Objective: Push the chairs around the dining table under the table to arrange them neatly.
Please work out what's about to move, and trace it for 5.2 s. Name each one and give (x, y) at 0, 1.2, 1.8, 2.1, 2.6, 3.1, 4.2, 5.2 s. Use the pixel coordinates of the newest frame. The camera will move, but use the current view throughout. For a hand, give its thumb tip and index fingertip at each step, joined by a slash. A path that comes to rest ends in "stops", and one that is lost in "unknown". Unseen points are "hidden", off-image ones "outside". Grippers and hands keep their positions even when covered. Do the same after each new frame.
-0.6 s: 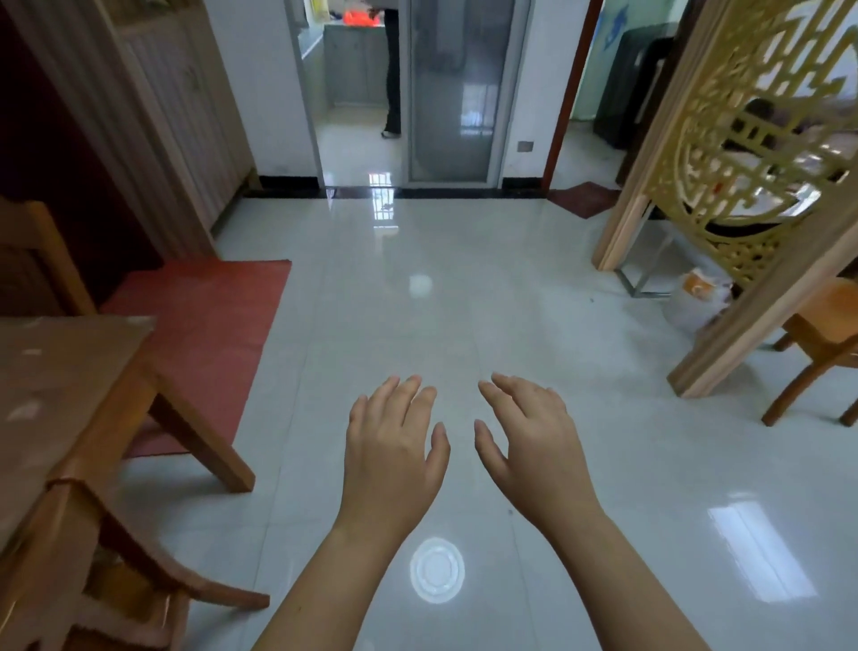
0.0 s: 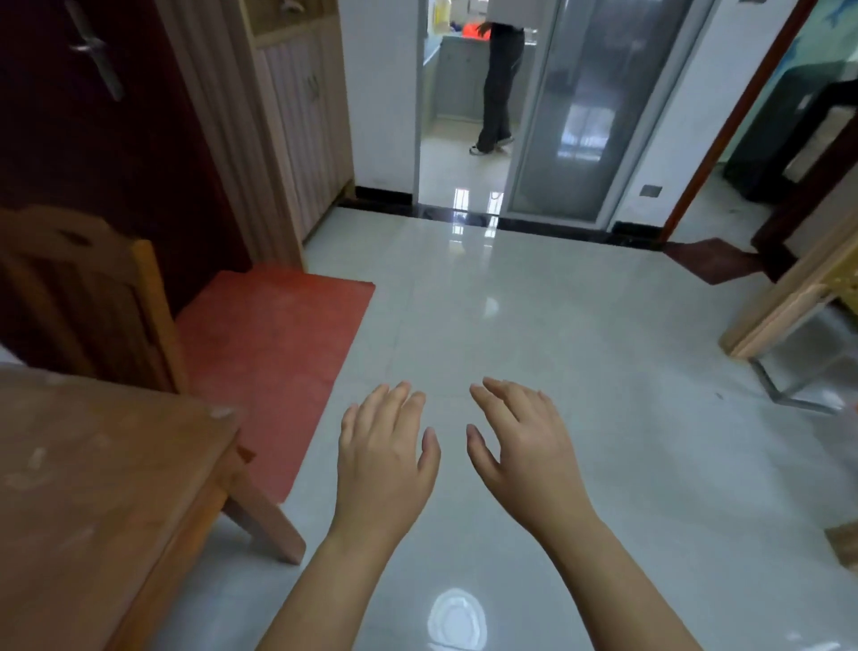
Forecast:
wooden dining chair with yellow-brown seat: (94, 309) (94, 309) (94, 309) (94, 309) (94, 309) (68, 297) (71, 297) (15, 311)
left hand: (427, 428)/(418, 404) (228, 192)/(213, 193) (103, 176)/(86, 183) (89, 194)/(69, 203) (88, 208)/(72, 221) (74, 220)/(63, 230) (63, 211)/(75, 232) outside
right hand: (475, 420)/(478, 391) (254, 177)/(246, 174) (122, 162)/(109, 163) (84, 168)/(65, 176) (62, 180)/(38, 193) (65, 214)/(43, 231) (65, 218)/(61, 230) (11, 236)/outside

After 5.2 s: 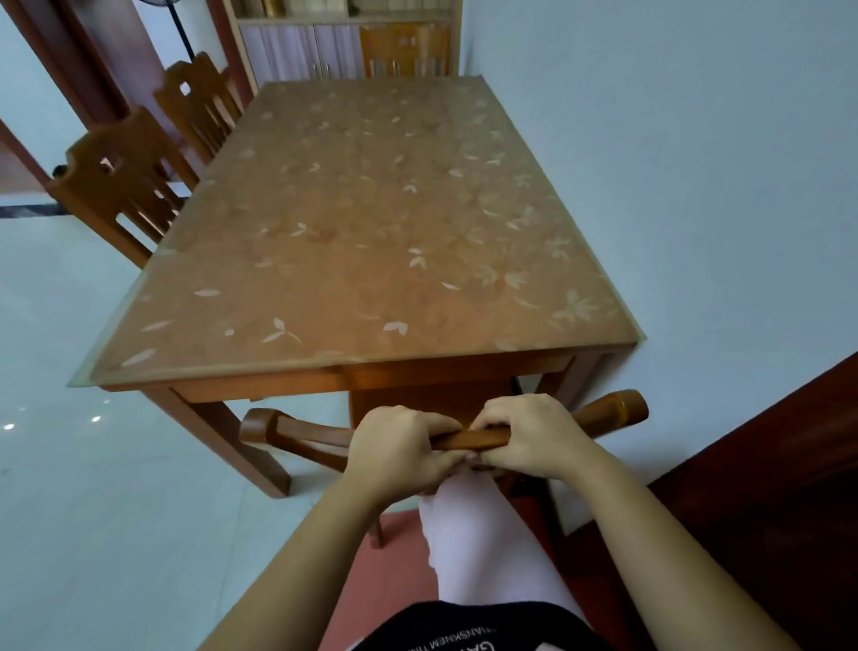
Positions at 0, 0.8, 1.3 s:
wooden dining chair with yellow-brown seat: (459, 432) (474, 417) (466, 422)
left hand: (478, 449)/(463, 436) (499, 397)/(484, 392) (501, 399)/(480, 394)
right hand: (462, 456)/(466, 438) (485, 408)/(488, 396) (488, 407)/(487, 395)

